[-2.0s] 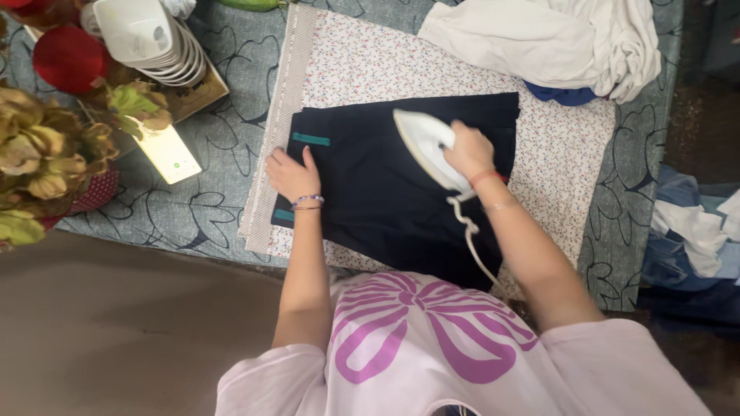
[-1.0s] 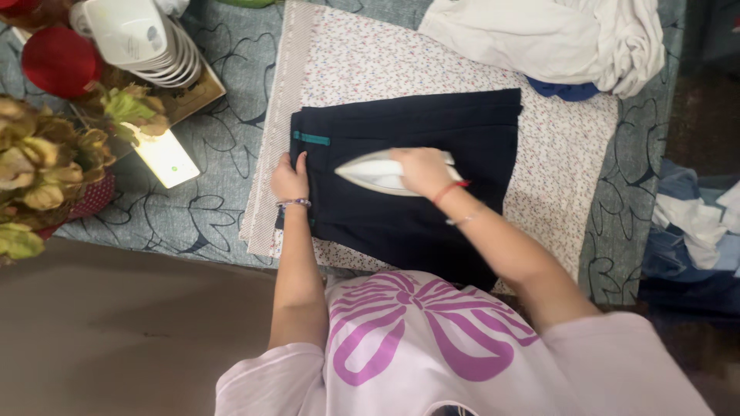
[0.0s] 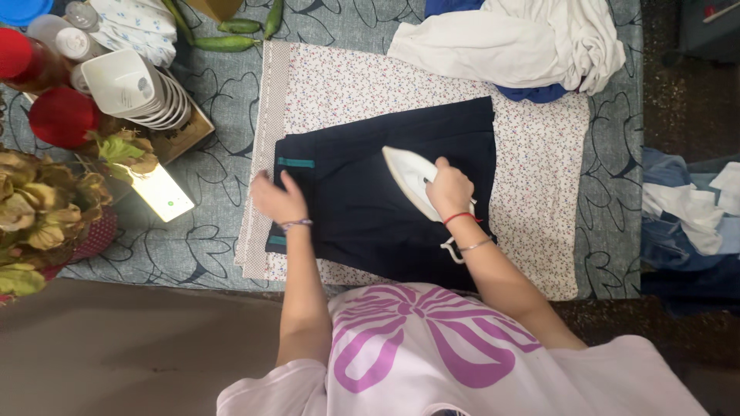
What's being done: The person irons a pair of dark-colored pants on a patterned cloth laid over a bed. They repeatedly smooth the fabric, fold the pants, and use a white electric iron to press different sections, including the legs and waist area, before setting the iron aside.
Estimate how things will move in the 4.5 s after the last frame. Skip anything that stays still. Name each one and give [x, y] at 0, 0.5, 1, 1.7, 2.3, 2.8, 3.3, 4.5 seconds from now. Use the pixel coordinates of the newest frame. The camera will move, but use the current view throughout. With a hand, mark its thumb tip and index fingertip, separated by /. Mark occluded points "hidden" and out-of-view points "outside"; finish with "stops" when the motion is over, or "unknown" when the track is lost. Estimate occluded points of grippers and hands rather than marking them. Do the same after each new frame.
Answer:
white electric iron: [421, 183] [418, 169] [436, 164] [474, 154] [472, 160] [441, 180] [368, 197] [446, 183]
left hand: [288, 170]/[272, 168] [376, 159]/[365, 133] [396, 161]/[387, 131] [399, 156]/[387, 131] [280, 180]/[259, 179] [279, 177]/[268, 189] [278, 178]/[270, 189] [336, 161]/[311, 139]
right hand: [428, 178]/[432, 166] [415, 159]/[432, 159] [435, 151]/[453, 151] [477, 141]/[499, 140] [480, 161]/[486, 152] [451, 182]/[450, 171] [385, 194]/[376, 188] [461, 184]/[462, 176]

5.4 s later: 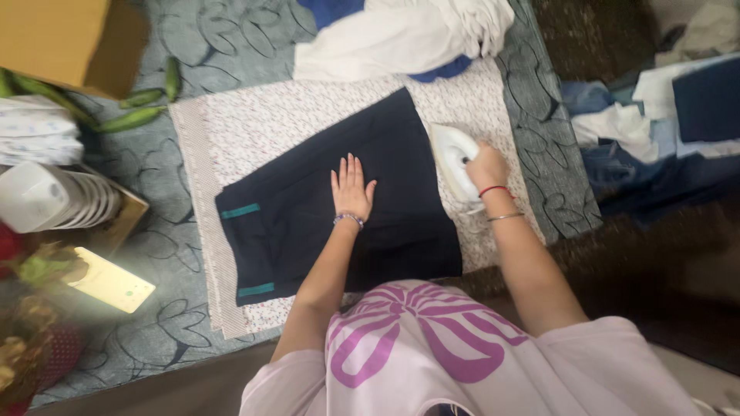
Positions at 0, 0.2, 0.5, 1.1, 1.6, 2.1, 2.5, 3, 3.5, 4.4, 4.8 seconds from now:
white electric iron: [460, 165] [508, 145] [492, 151] [482, 154] [481, 146] stops
dark navy pants with teal belt loops: [346, 207] [346, 207] [346, 207] [356, 212] [363, 201] [375, 196] [375, 192] [402, 148] [364, 121] [399, 138] [390, 123]
left hand: [373, 181]/[355, 159] [340, 196]/[317, 177] [244, 262]/[223, 269] [272, 276]/[239, 268] [289, 217]/[254, 202] [306, 213]/[279, 180] [316, 215]/[313, 193] [283, 196]/[247, 178] [304, 172]/[296, 157] [341, 315]/[329, 319] [361, 319]/[356, 291]
right hand: [473, 161]/[476, 151] [485, 158]/[488, 148] [469, 170]/[471, 160] [445, 170]/[454, 155] [311, 299]/[300, 236] [349, 217]/[346, 190] [356, 218]/[347, 203] [447, 108]/[437, 89] [417, 40]/[422, 37] outside outside

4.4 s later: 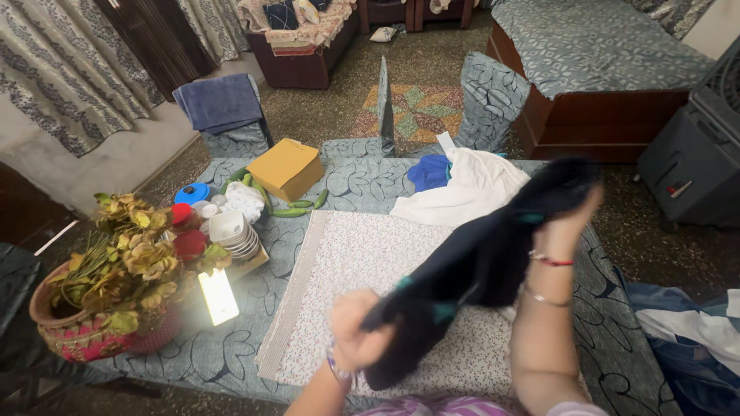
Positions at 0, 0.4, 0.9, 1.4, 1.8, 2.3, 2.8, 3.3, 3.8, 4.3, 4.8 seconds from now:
dark navy pants with teal belt loops: [480, 263] [470, 245] [443, 339] [416, 305] [413, 340] [422, 336] [414, 317] [414, 321] stops
left hand: [398, 319]/[390, 315] [408, 356]/[412, 332] [338, 392]/[331, 372] [321, 283]/[310, 281] [338, 271]/[329, 273] [333, 266]/[324, 263] [327, 263]/[319, 257] [395, 285]/[393, 277] [403, 283]/[398, 277] [391, 274]/[388, 272] [388, 281]/[385, 277]
right hand: [584, 175]/[570, 164] [431, 151]/[419, 144] [366, 260]/[361, 258] [405, 243]/[408, 232] [470, 268]/[481, 259] [507, 272]/[511, 269] [437, 264]/[448, 242] [499, 298]/[511, 287] [503, 294]/[513, 280] [489, 261]/[488, 249] [488, 254]/[487, 246]

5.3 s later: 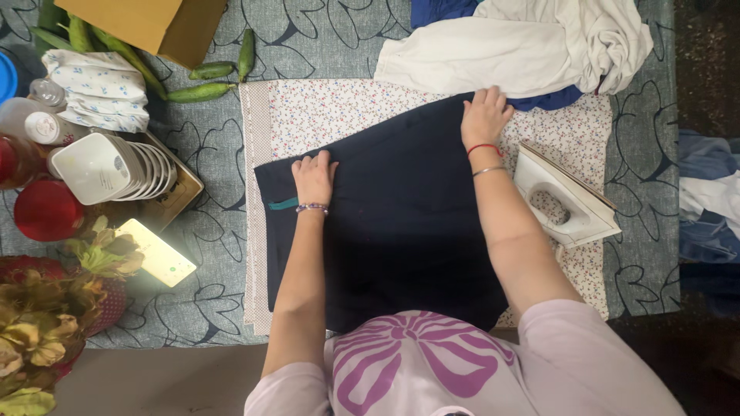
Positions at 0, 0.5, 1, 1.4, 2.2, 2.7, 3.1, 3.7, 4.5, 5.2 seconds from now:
white electric iron: [563, 198] [563, 198] [563, 198] [563, 198] [563, 198] [563, 198] [563, 198] [576, 233] [468, 172] [467, 189]
left hand: [336, 161]/[327, 154] [324, 154]/[303, 129] [361, 185]/[357, 174] [349, 182]/[345, 178] [345, 173]/[342, 162] [414, 174]/[407, 142] [412, 177]/[406, 146] [415, 180]/[409, 150] [409, 165]/[399, 135] [352, 177]/[331, 152]
right hand: [465, 101]/[481, 91] [447, 110]/[463, 84] [487, 147]/[484, 141] [484, 139]/[484, 129] [466, 109]/[473, 103] [435, 133]/[445, 109] [457, 140]/[477, 114] [519, 220]/[532, 209] [456, 120]/[474, 109] [464, 147]/[478, 136]

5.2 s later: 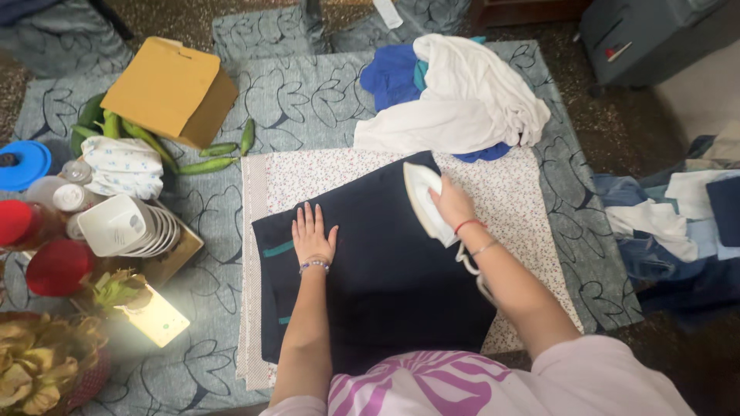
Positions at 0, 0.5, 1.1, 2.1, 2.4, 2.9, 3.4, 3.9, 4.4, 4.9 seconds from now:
white electric iron: [431, 203] [496, 206] [393, 208] [430, 218] [411, 217] [333, 211] [303, 226] [292, 239] [297, 237] [316, 227]
left hand: [335, 226]/[315, 205] [336, 222]/[315, 200] [337, 221]/[316, 201] [329, 224]/[308, 204] [287, 226]/[262, 222] [268, 230]/[259, 236] [266, 230]/[261, 236] [267, 230]/[259, 234] [267, 233]/[256, 234] [313, 228]/[291, 213]
right hand: [428, 189]/[439, 180] [498, 197]/[511, 190] [396, 199]/[410, 193] [432, 207]/[443, 193] [420, 206]/[430, 202] [337, 199]/[350, 196] [311, 215]/[325, 214] [299, 227]/[314, 222] [302, 222]/[317, 213] [322, 215]/[336, 208]

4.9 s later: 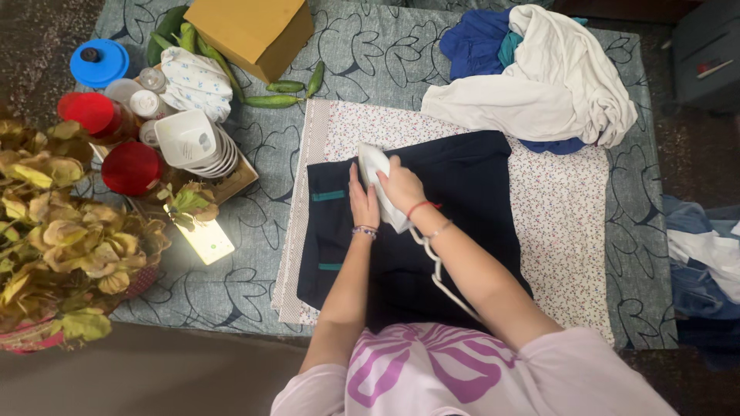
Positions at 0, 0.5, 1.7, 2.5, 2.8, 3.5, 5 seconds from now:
white electric iron: [385, 187] [400, 178] [504, 215] [550, 239] [509, 241] [413, 269] [470, 239]
left hand: [369, 186]/[351, 166] [375, 193]/[360, 168] [404, 201]/[390, 174] [475, 308]/[476, 275] [446, 300]/[438, 277] [299, 273]/[288, 282] [430, 239]/[413, 217]
right hand: [380, 176]/[395, 172] [398, 166]/[413, 164] [510, 203]/[523, 194] [595, 215]/[556, 229] [542, 209]/[510, 229] [425, 267]/[423, 255] [489, 238]/[491, 230]

